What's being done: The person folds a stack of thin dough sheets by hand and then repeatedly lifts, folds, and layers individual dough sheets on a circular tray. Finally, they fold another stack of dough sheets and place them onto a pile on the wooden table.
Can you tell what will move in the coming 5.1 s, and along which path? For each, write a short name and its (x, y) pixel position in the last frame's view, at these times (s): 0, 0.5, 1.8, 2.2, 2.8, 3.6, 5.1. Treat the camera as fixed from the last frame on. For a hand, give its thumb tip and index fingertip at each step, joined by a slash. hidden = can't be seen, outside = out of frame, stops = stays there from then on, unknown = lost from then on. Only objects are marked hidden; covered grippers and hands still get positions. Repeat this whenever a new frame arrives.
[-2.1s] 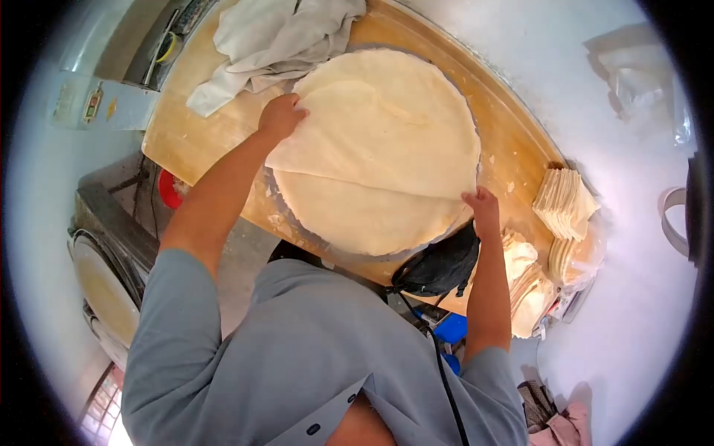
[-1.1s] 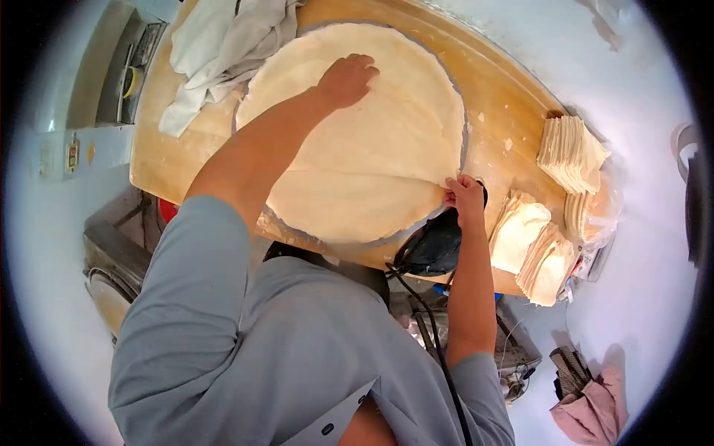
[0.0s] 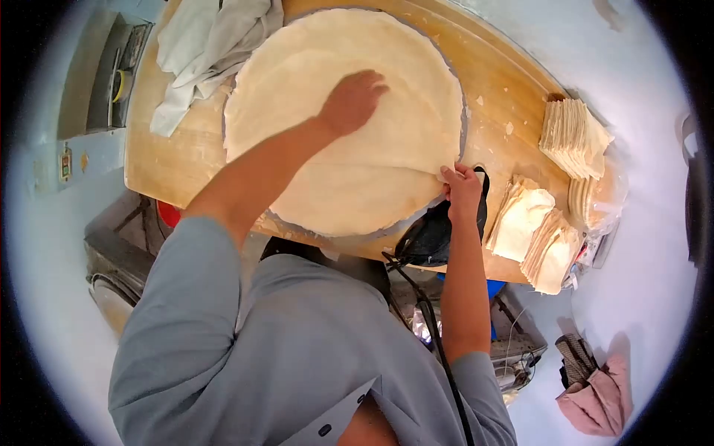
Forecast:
thin dough sheet: (357, 136) (316, 116) (297, 112) (327, 115) (352, 119) (346, 114) (529, 231)
left hand: (374, 97)/(383, 90) (362, 190)/(374, 173) (236, 155)/(235, 161) (321, 154)/(312, 148) (346, 98)/(344, 95) (290, 134)/(292, 131) (510, 238)/(514, 225)
right hand: (445, 169)/(449, 168) (355, 144)/(368, 136) (325, 145)/(337, 110) (307, 191)/(312, 160) (364, 152)/(366, 149) (366, 147)/(379, 145) (529, 254)/(538, 252)

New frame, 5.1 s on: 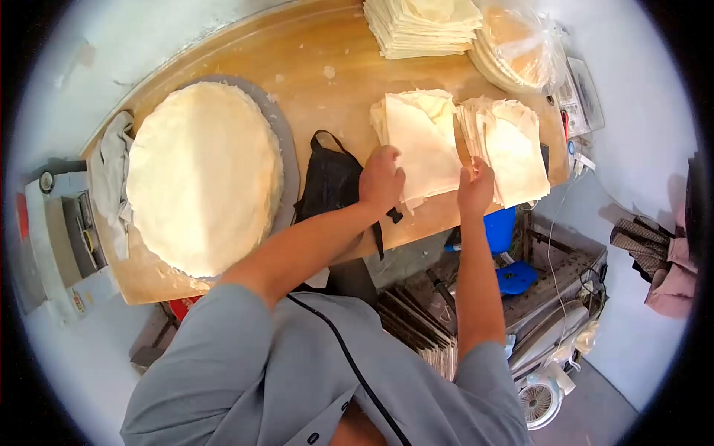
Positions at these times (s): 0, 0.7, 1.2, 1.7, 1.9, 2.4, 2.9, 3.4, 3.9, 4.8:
thin dough sheet: (424, 147) (413, 138) (407, 135) stops
left hand: (400, 172)/(396, 155) (386, 152)/(388, 119) (227, 269)/(218, 252) (223, 270)/(217, 254) (223, 270)/(218, 254) (222, 270)/(217, 254) (222, 270)/(217, 254) (221, 268)/(217, 253) (220, 141)/(229, 146) (169, 161)/(174, 163)
right hand: (461, 171)/(474, 161) (407, 175)/(433, 154) (270, 147)/(275, 139) (269, 132)/(275, 118) (271, 126)/(279, 111) (252, 128)/(259, 122) (246, 128)/(240, 115) (248, 118)/(248, 112) (251, 133)/(250, 123) (208, 192)/(211, 162)

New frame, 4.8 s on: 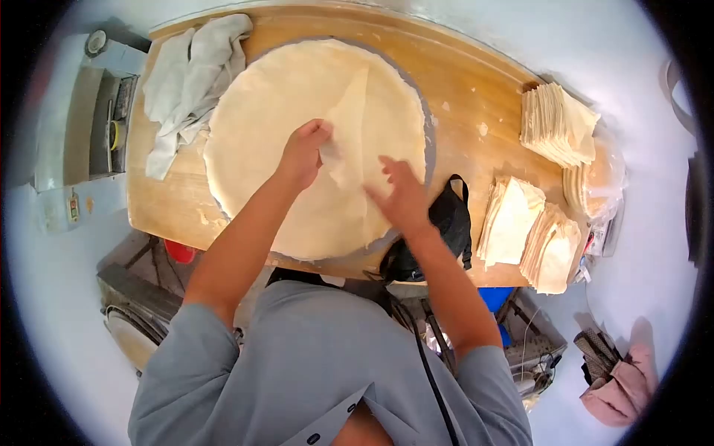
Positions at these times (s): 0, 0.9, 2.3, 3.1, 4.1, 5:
thin dough sheet: (301, 145) (231, 158) (223, 47) (315, 159) (315, 172) (317, 171)
left hand: (329, 125)/(334, 131) (132, 154)/(152, 137) unknown
right hand: (367, 189)/(382, 160) (286, 253)/(282, 242) (450, 39)/(443, 17) (397, 234)/(388, 230) (397, 253)/(392, 250) (401, 250)/(396, 245)

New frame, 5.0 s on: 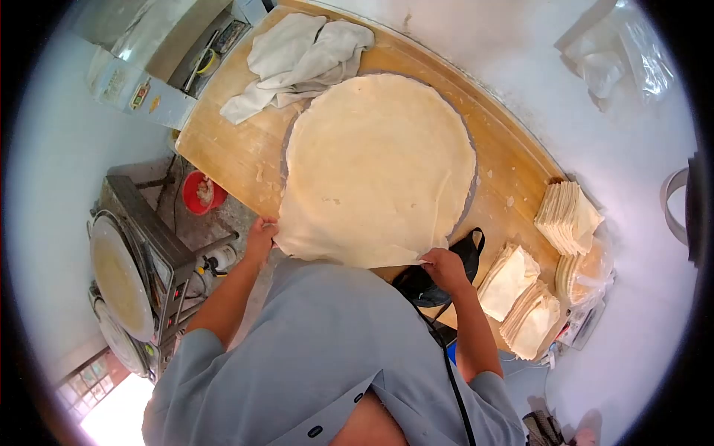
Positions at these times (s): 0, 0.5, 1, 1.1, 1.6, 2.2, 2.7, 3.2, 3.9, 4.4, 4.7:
thin dough sheet: (374, 183) (373, 182) (373, 183) (373, 183) (372, 179) (377, 160) (380, 159) (380, 157) (380, 173) (356, 165) (355, 166)
left hand: (277, 226)/(275, 221) (278, 227)/(277, 223) (278, 228)/(278, 225) (278, 229)/(278, 226) (274, 208)/(278, 206) (303, 132)/(299, 133) (291, 169)/(289, 181) (287, 167)/(286, 170) (393, 228)/(408, 207) (382, 238)/(387, 231) (368, 226)/(374, 206)
right hand: (426, 266)/(423, 260) (426, 265)/(424, 260) (425, 266)/(424, 261) (425, 266)/(424, 261) (433, 247)/(434, 239) (456, 168)/(459, 160) (451, 211)/(458, 215) (472, 210)/(471, 213) (458, 218)/(457, 219) (361, 194)/(364, 189) (393, 171)/(395, 171)

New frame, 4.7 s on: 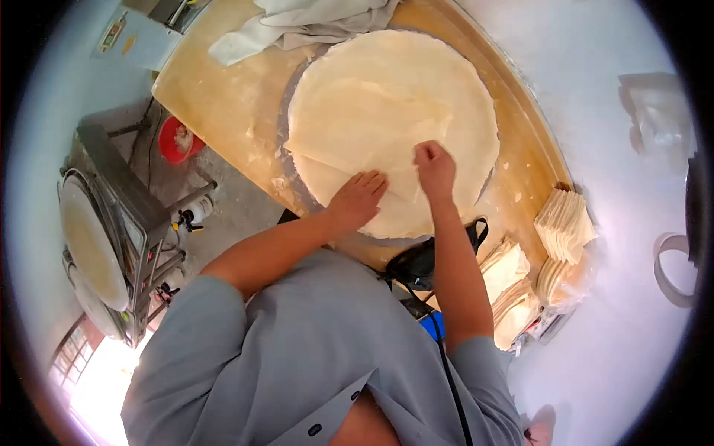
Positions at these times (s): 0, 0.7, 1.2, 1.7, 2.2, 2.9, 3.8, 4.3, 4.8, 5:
thin dough sheet: (374, 136) (373, 134) (378, 138) (414, 144) (409, 145) (407, 140) (515, 289) (495, 276) (504, 278) (500, 272)
left hand: (379, 208)/(390, 186) (305, 151)/(297, 158) (303, 148)/(296, 150) (401, 196)/(408, 187) (387, 108)/(398, 103) (395, 98)/(411, 82) (513, 280)/(512, 265) (476, 279)/(480, 269) (487, 285)/(508, 270) (483, 285)/(502, 265)
right hand: (417, 150)/(418, 149) (404, 187)/(410, 166) (401, 187)/(405, 173) (409, 179)/(404, 180) (408, 185)/(408, 185) (413, 179)/(428, 180) (520, 307)/(524, 294) (488, 300)/(493, 295) (505, 271)/(522, 274) (500, 266)/(516, 268)

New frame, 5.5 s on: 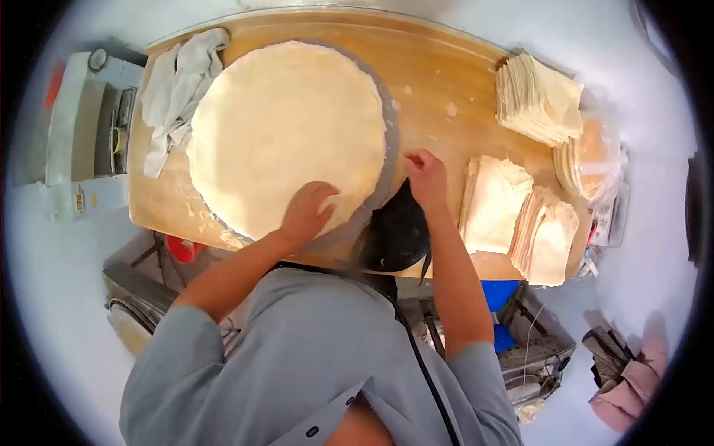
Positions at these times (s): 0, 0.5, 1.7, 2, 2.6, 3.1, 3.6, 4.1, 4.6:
thin dough sheet: (287, 138) (280, 142) (248, 138) (235, 146) (198, 172) (168, 211) (195, 169) (195, 108) (270, 151)
left hand: (332, 206)/(337, 191) (245, 212)/(248, 206) (235, 121)/(239, 95) (231, 93)/(254, 71) (142, 159)/(143, 155) (85, 216)/(82, 212) (51, 169)/(51, 164) (80, 177)/(79, 165) (216, 234)/(218, 230)
right hand: (406, 161)/(407, 154) (376, 135)/(383, 129) (232, 186)/(230, 181) (214, 222)/(212, 217) (202, 273)/(197, 269) (194, 307)/(188, 300) (191, 165)/(206, 141) (325, 151)/(309, 127) (342, 228)/(335, 224)

